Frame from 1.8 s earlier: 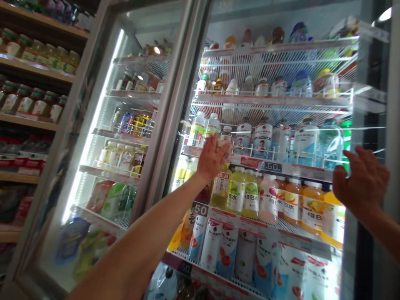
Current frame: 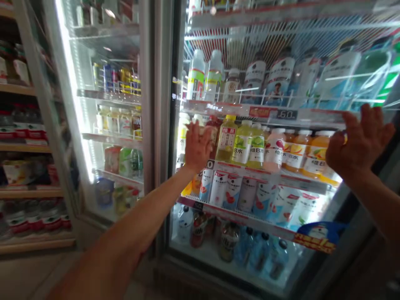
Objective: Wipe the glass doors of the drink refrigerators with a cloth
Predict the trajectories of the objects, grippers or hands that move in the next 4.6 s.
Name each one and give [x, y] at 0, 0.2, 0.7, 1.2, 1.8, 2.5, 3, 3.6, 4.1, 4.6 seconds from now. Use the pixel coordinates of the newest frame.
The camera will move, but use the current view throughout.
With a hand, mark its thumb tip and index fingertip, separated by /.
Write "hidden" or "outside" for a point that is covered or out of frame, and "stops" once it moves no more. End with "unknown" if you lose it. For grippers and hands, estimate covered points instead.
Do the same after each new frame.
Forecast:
small white cloth: [205, 136] [215, 152] [186, 142] [213, 155] [220, 143] [284, 130] [315, 104] [318, 178] [257, 178] [225, 152]
left hand: [210, 146]/[214, 132] [215, 159]/[222, 147] [203, 154]/[205, 140] [213, 164]/[221, 155] [227, 154]/[238, 142] [283, 132]/[299, 116] [325, 128]/[349, 111] [302, 179]/[325, 174] [254, 183]/[270, 181] [227, 171]/[239, 163]
right hand: [333, 133]/[344, 112] [326, 141]/[339, 121] [315, 152]/[326, 132] [316, 152]/[329, 131] [316, 151]/[330, 131] [344, 155]/[364, 130] outside [383, 182]/[377, 161] [311, 181]/[316, 161] [273, 178]/[278, 161]

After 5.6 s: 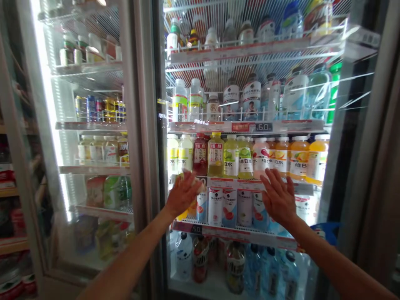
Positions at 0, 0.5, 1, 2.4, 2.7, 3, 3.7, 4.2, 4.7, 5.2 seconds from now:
small white cloth: [195, 184] [189, 170] [215, 170] [243, 245] [271, 192] [266, 180] [267, 232] [294, 203] [304, 161] [247, 157]
left hand: [196, 191]/[202, 182] [194, 178]/[194, 164] [223, 174]/[221, 159] [209, 219]/[201, 202] [208, 219]/[201, 202] [208, 220]/[201, 203] [208, 223]/[202, 206] [210, 221]/[202, 207] [208, 223]/[203, 207] [200, 224]/[200, 208]
right hand: [263, 191]/[263, 176] [263, 191]/[263, 176] [250, 189]/[249, 174] [256, 239]/[240, 230] [272, 214]/[264, 201] [260, 203]/[253, 189] [286, 229]/[271, 217] [310, 216]/[305, 204] [297, 185]/[296, 169] [246, 176]/[240, 161]

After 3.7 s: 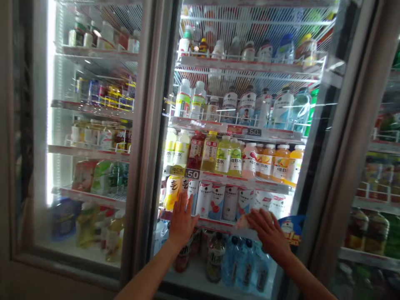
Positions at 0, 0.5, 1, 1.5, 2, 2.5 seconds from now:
small white cloth: [246, 221] [270, 198] [281, 162] [237, 154] [164, 175] [157, 167]
glass refrigerator door: [84, 117] [84, 117] [84, 117] [84, 117] [93, 118] [84, 112]
left hand: [196, 211]/[192, 195] [197, 210]/[192, 195] [195, 211]/[193, 195] [188, 211]/[190, 197] [136, 184]/[128, 175] [137, 189]/[133, 180]
right hand: [262, 220]/[251, 208] [282, 209]/[278, 198] [274, 183]/[274, 168] [233, 171]/[231, 156] [173, 185]/[165, 173] [162, 166]/[153, 160]

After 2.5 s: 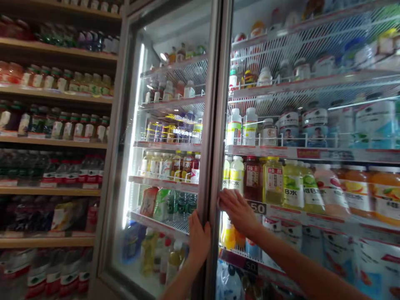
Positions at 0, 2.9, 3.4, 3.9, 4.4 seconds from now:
small white cloth: [224, 198] hidden [8, 182] outside outside
glass refrigerator door: [162, 150] hidden hidden [8, 125] [38, 140]

